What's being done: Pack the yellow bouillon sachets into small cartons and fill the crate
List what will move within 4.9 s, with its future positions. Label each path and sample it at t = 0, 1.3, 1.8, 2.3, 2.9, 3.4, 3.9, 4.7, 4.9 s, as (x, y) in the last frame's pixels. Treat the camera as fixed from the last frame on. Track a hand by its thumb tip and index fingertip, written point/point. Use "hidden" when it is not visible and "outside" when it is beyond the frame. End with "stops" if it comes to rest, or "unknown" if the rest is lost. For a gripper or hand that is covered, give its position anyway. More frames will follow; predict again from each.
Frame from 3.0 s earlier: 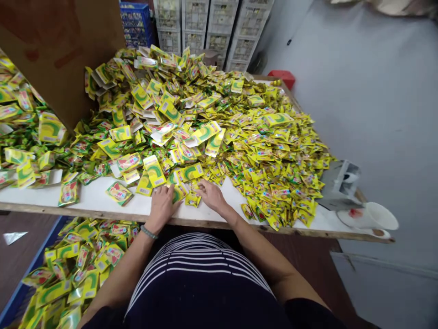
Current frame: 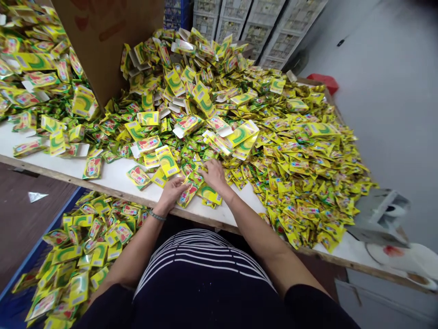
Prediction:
yellow-green bouillon carton: (189, 192) hidden hidden (266, 230) (204, 197) (198, 207) (202, 210) hidden hidden
right hand: (200, 169)/(203, 167) (206, 180)/(201, 167) (302, 209)/(326, 193) (285, 217)/(297, 190) (218, 190)/(217, 185) (206, 193)/(200, 190) (210, 197)/(206, 193) (213, 185)/(208, 185) (214, 173)/(210, 173)

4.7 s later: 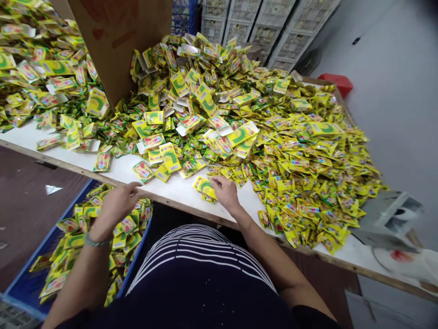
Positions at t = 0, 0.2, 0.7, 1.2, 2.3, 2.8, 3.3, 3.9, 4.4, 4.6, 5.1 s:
yellow-green bouillon carton: (205, 187) (209, 189) (209, 189) (206, 190) (211, 190) (193, 182) (197, 183) (204, 185) (205, 187) (201, 187) (195, 188)
yellow-green bouillon carton: (194, 166) (194, 166) (202, 175) (199, 171) (192, 169) stops
yellow bouillon sachet: hidden hidden hidden hidden (229, 186) (217, 184) (225, 175) (221, 173) (214, 175) (209, 178) hidden
right hand: (209, 180)/(205, 181) (212, 169)/(207, 170) (214, 170)/(214, 168) (202, 187)/(205, 183) (225, 188)/(225, 184) (208, 186)/(207, 183) (218, 178)/(217, 176) (216, 174)/(217, 172) (211, 178)/(210, 177) (203, 181)/(203, 181) (192, 185)/(196, 192)

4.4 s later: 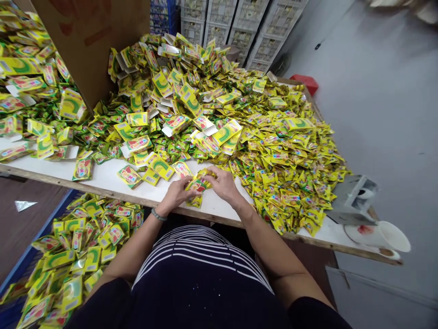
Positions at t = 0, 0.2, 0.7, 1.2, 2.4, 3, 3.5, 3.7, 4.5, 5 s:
yellow-green bouillon carton: (196, 186) (192, 187) (187, 189) (187, 195) (190, 196) (190, 197) hidden hidden hidden hidden
yellow-green bouillon carton: (182, 169) (182, 169) (182, 169) (182, 169) (182, 169) (182, 169) (182, 169) (182, 169) (192, 184) (189, 186)
right hand: (201, 177)/(200, 176) (193, 181)/(194, 181) (183, 186)/(188, 193) (193, 184)/(192, 181) (190, 184)/(189, 183) (191, 190)/(187, 186) (192, 161)/(189, 163) (184, 154)/(177, 145) (206, 171)/(208, 166) (206, 173)/(207, 171)

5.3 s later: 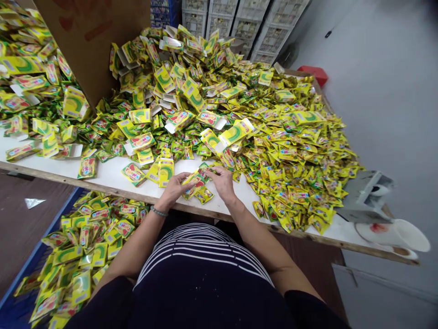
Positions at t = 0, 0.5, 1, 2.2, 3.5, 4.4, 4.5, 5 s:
yellow-green bouillon carton: (194, 184) (191, 188) (187, 187) (188, 190) (187, 188) (179, 185) stops
bunch of green sachets: (205, 170) (202, 177) (194, 176) hidden hidden hidden hidden hidden
left hand: (199, 183)/(195, 177) (197, 185)/(193, 181) (192, 182)/(188, 179) (193, 187)/(190, 180) (192, 187)/(191, 175) (187, 182)/(183, 174) stops
right hand: (203, 169)/(205, 172) (208, 172)/(208, 177) (207, 177)/(211, 173) (196, 178)/(196, 177) (195, 178)/(190, 170) (185, 175)/(183, 165) (189, 170)/(190, 164) (188, 178)/(188, 176)

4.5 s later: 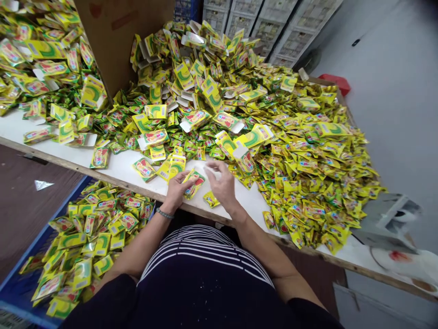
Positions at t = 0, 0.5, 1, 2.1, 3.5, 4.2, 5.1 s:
yellow-green bouillon carton: (177, 166) (177, 166) (177, 166) (177, 166) (177, 166) (177, 166) (193, 179)
left hand: (197, 179)/(191, 172) (198, 182)/(195, 171) (193, 178)/(187, 172) (194, 178)/(190, 174) (203, 168)/(199, 171) (214, 182)/(209, 179) (195, 191)/(193, 172)
right hand: (202, 171)/(203, 165) (200, 179)/(199, 177) (199, 179)/(194, 173) (198, 184)/(192, 173) (218, 172)/(220, 172) (217, 177)/(221, 179) (218, 175)/(220, 173)

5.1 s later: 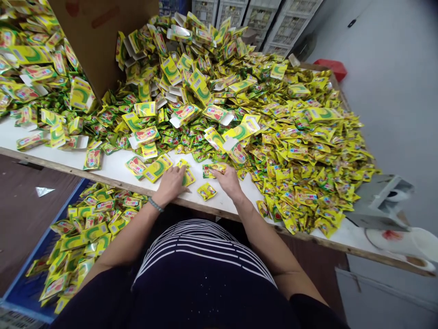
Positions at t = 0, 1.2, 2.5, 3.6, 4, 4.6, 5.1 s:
yellow-green bouillon carton: (185, 174) (193, 182) (190, 187) (189, 188) (190, 188) (183, 185) hidden
bunch of yellow and green sachets: (213, 170) (202, 168) hidden hidden hidden hidden hidden
left hand: (189, 186)/(185, 167) (196, 176)/(194, 172) (192, 183)/(189, 175) (189, 183)/(183, 174) (191, 183)/(187, 172) (181, 179)/(179, 172) (162, 178)/(167, 172)
right hand: (210, 169)/(212, 166) (202, 168)/(202, 166) (189, 176)/(192, 181) (187, 179)/(192, 178) (190, 176)/(192, 179) (195, 172)/(191, 167) (189, 173)/(181, 169)

